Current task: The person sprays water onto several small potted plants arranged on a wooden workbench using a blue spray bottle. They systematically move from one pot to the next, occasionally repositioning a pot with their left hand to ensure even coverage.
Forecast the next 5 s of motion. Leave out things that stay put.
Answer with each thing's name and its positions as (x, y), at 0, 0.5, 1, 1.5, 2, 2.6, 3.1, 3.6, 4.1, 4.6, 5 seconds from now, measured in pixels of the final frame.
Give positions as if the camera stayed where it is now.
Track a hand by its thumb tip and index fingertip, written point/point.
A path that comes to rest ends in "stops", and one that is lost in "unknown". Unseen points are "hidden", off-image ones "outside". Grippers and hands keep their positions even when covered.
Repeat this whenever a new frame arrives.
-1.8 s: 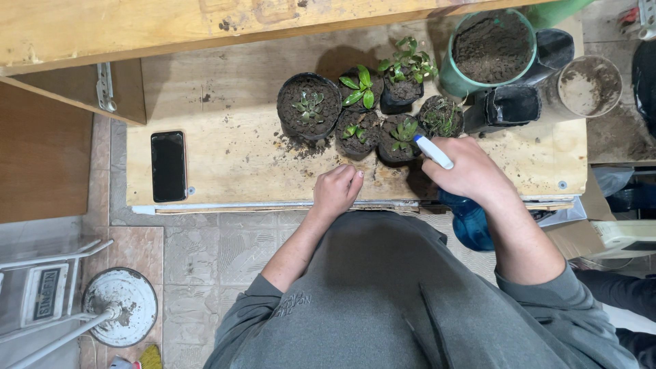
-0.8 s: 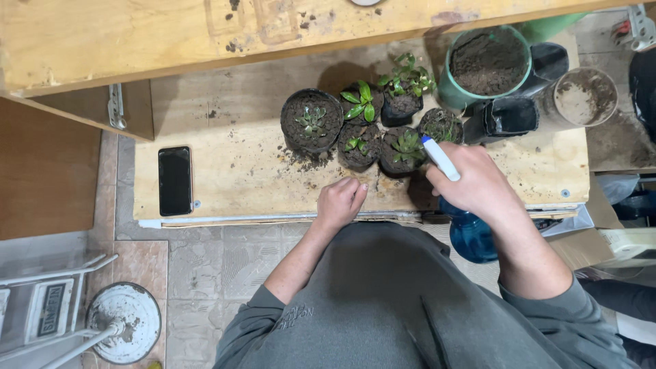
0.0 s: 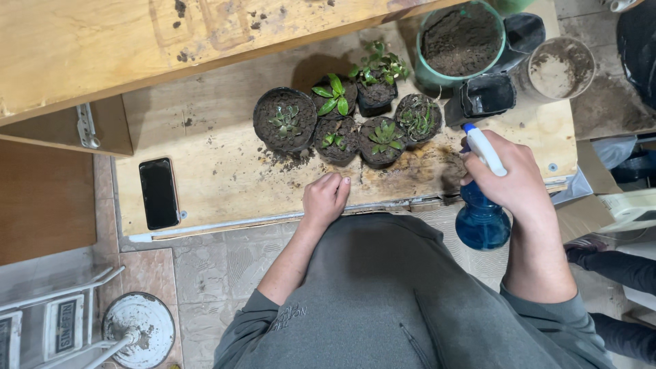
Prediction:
blue spray bottle with white trigger head: (481, 197) (474, 188) (476, 182) (478, 180) (478, 179) (479, 177) (477, 177) (481, 177) (481, 179) (483, 170) (472, 160)
right hand: (472, 158)/(467, 155) (449, 147)/(445, 153) (446, 140)/(442, 135) (451, 137)/(446, 137) (449, 140)/(448, 146) (449, 136)/(448, 146) (446, 137)/(449, 148) (448, 138)/(452, 149) (449, 140)/(450, 151) (456, 126)/(463, 138) (438, 115)/(449, 130)

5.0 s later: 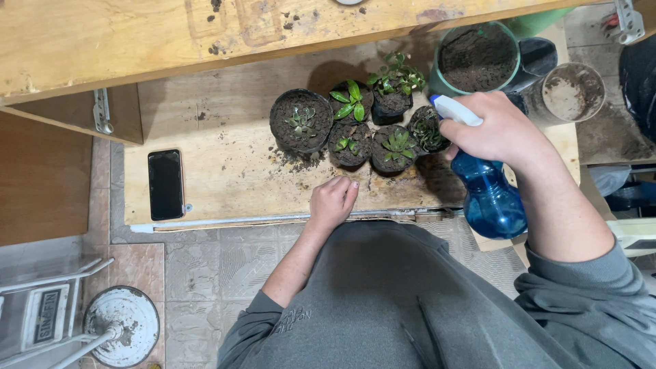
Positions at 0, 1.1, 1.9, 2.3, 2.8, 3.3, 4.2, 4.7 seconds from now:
blue spray bottle with white trigger head: (480, 173) (465, 146) (478, 150) (496, 183) (484, 182) (390, 185) (291, 195) (275, 174)
left hand: (355, 183)/(346, 195) (356, 183)/(348, 195) (355, 183)/(347, 194) (353, 184)/(344, 195) (354, 194)/(346, 191) (391, 208)/(373, 148) (293, 180)/(303, 151) (321, 140)/(312, 137)
right hand: (449, 127)/(459, 143) (421, 102)/(425, 106) (439, 101)/(444, 116) (480, 136)/(477, 140) (479, 158)/(478, 127) (383, 179)/(390, 139) (434, 225)/(427, 189) (451, 231)/(451, 218)

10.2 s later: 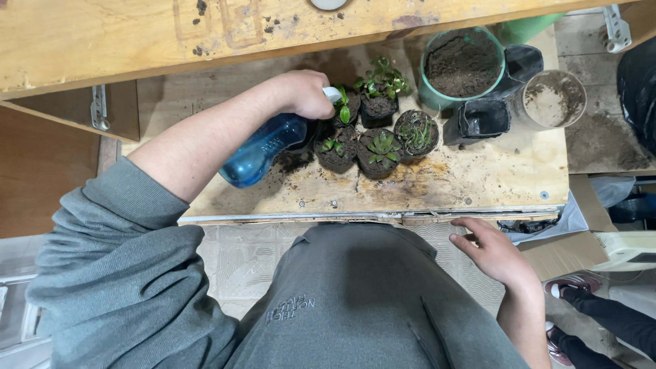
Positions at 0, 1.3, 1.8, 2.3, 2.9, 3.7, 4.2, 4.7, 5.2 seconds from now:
left hand: (326, 114)/(324, 107) (322, 109)/(320, 116) (317, 116)/(320, 115) (321, 115)/(318, 121) (318, 110)/(321, 109) (322, 114)/(323, 117) (321, 115)/(321, 115) (317, 115)/(320, 114) (324, 123)/(326, 112)

